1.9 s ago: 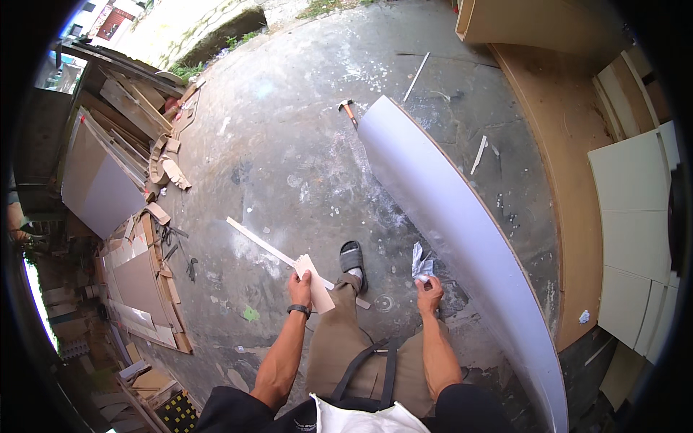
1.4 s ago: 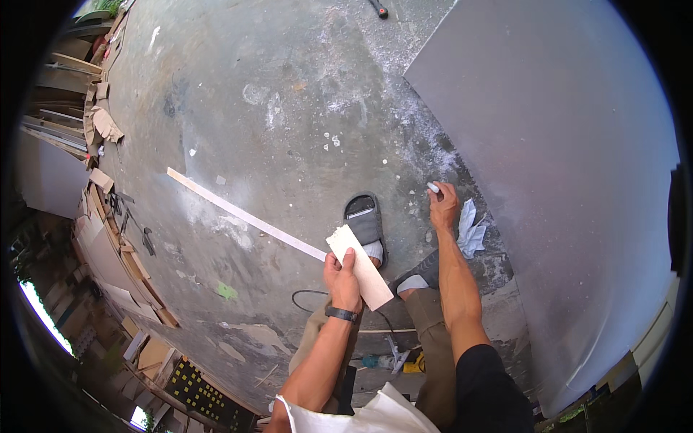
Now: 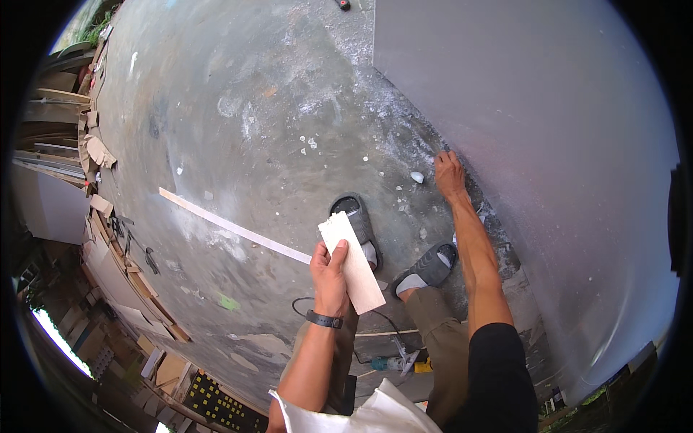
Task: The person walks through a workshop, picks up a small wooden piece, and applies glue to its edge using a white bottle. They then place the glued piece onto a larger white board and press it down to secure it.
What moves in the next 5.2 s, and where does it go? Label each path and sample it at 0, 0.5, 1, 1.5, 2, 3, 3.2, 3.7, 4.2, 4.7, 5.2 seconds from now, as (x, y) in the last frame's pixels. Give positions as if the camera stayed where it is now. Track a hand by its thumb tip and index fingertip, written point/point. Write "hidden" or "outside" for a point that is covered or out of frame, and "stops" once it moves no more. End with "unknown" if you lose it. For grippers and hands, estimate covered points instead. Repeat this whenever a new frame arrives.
small plywood block: (352, 262) hidden (652, 304) (644, 286) (648, 296) (657, 300) stops
right hand: (440, 166)/(437, 165) (484, 312)/(486, 307) (528, 395)/(532, 391) (607, 390)/(611, 384) unknown

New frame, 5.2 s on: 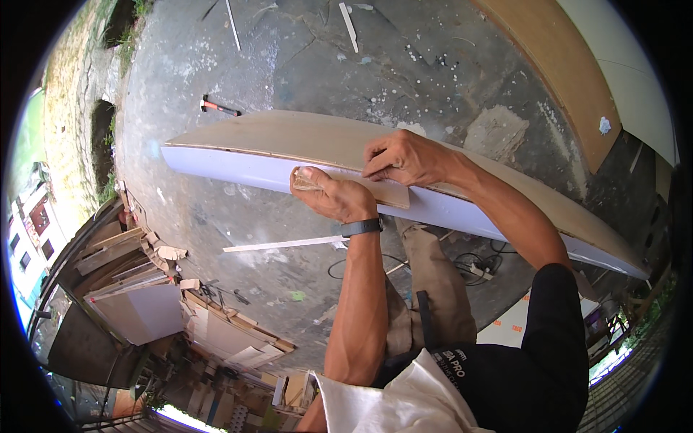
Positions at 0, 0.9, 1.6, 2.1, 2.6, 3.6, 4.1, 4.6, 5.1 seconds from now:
small plywood block: (355, 186) (356, 187) (356, 187) (354, 187) (355, 187) (310, 151) (280, 119) (214, 111) (288, 125)
left hand: (301, 170)/(299, 167) (298, 172)/(302, 167) (299, 171)/(303, 167) (297, 172)/(299, 167) (308, 169)/(299, 166) (285, 131)/(277, 139) (293, 131)/(295, 109) (244, 111)/(240, 85) (293, 132)/(285, 120)
right hand: (381, 179)/(367, 176) (356, 176)/(336, 172) (400, 184)/(382, 171) (374, 181)/(362, 169) (335, 166)/(339, 154) (365, 209)/(367, 205) (326, 164)/(328, 158) (308, 152)/(318, 144) (364, 193)/(367, 187)

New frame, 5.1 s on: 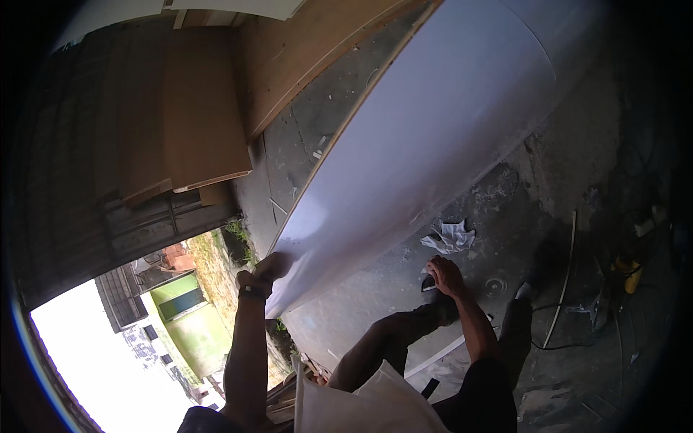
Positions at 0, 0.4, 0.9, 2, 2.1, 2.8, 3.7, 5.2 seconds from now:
small plywood block: (273, 265) (303, 269) (303, 272) (303, 270) (305, 270) (308, 267) (312, 264) (307, 265)
small white glue bottle: (430, 284) (439, 287) (261, 214) (261, 243) (260, 244) (258, 252) (262, 259) (262, 259)
left hand: (277, 267)/(272, 263) (272, 274)/(278, 280) (276, 274)/(277, 286) (273, 278)/(276, 287) (274, 278)/(277, 287) (273, 280)/(281, 283) (275, 278)/(290, 284) (272, 277)/(283, 282)
right hand: (429, 272)/(427, 265) (435, 295)/(434, 280) (262, 221)/(260, 210) (256, 248)/(266, 242) (255, 248)/(266, 243) (253, 254)/(263, 247) stops

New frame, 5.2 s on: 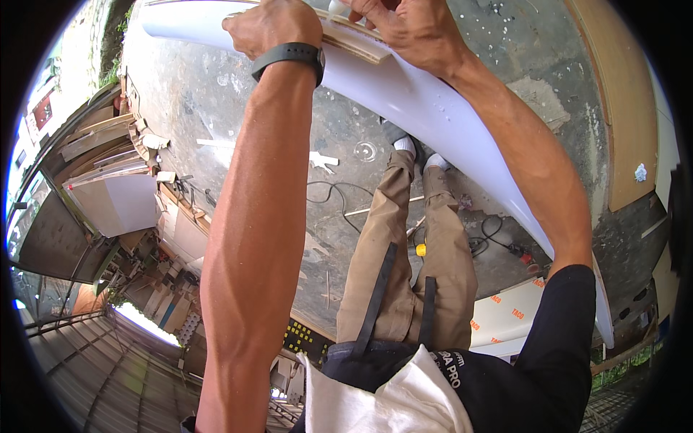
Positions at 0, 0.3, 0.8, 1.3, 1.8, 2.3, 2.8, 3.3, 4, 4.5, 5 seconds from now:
small white glue bottle: (341, 5) (339, 7) (335, 9) (348, 4) (359, 3) (355, 5) (349, 5) (351, 9) (346, 11) stops

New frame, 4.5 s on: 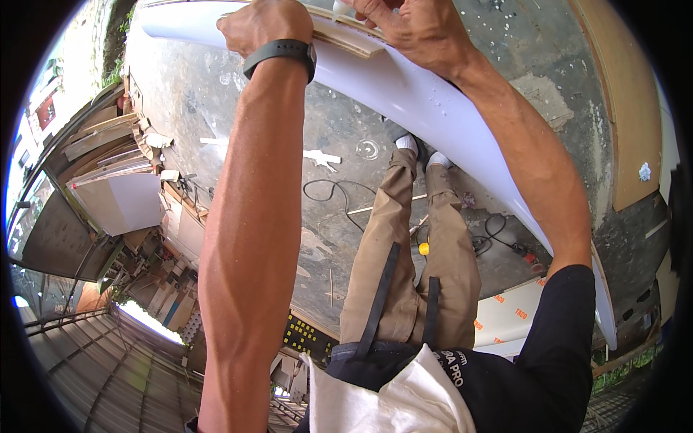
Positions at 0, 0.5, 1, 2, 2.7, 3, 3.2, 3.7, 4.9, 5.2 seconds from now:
small white glue bottle: (343, 4) (340, 5) (344, 5) (352, 5) outside outside outside outside outside outside
left hand: (253, 1)/(251, 15) (253, 2)/(249, 15) (250, 5)/(247, 18) (253, 2)/(248, 16) outside/(255, 14) outside/(258, 16) (267, 3)/(253, 14) stops
right hand: outside outside outside outside outside outside outside (371, 6)/outside (367, 5)/outside (377, 2)/outside

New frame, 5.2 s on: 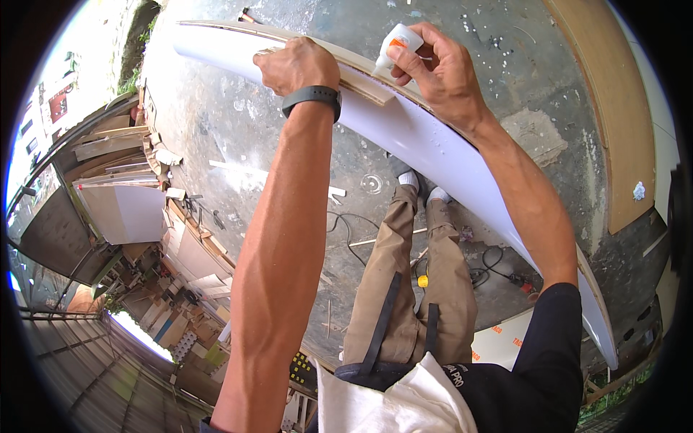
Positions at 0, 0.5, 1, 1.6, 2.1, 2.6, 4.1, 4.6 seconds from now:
small white glue bottle: (397, 47) (395, 49) (400, 50) (399, 50) (401, 47) (389, 46) (508, 94) (494, 97)
right hand: (391, 54)/(393, 46) (387, 59)/(390, 45) (392, 59)/(394, 47) (392, 60)/(395, 50) (395, 57)/(397, 47) (382, 56)/(384, 42) (507, 95)/(506, 90) (491, 102)/(503, 103)

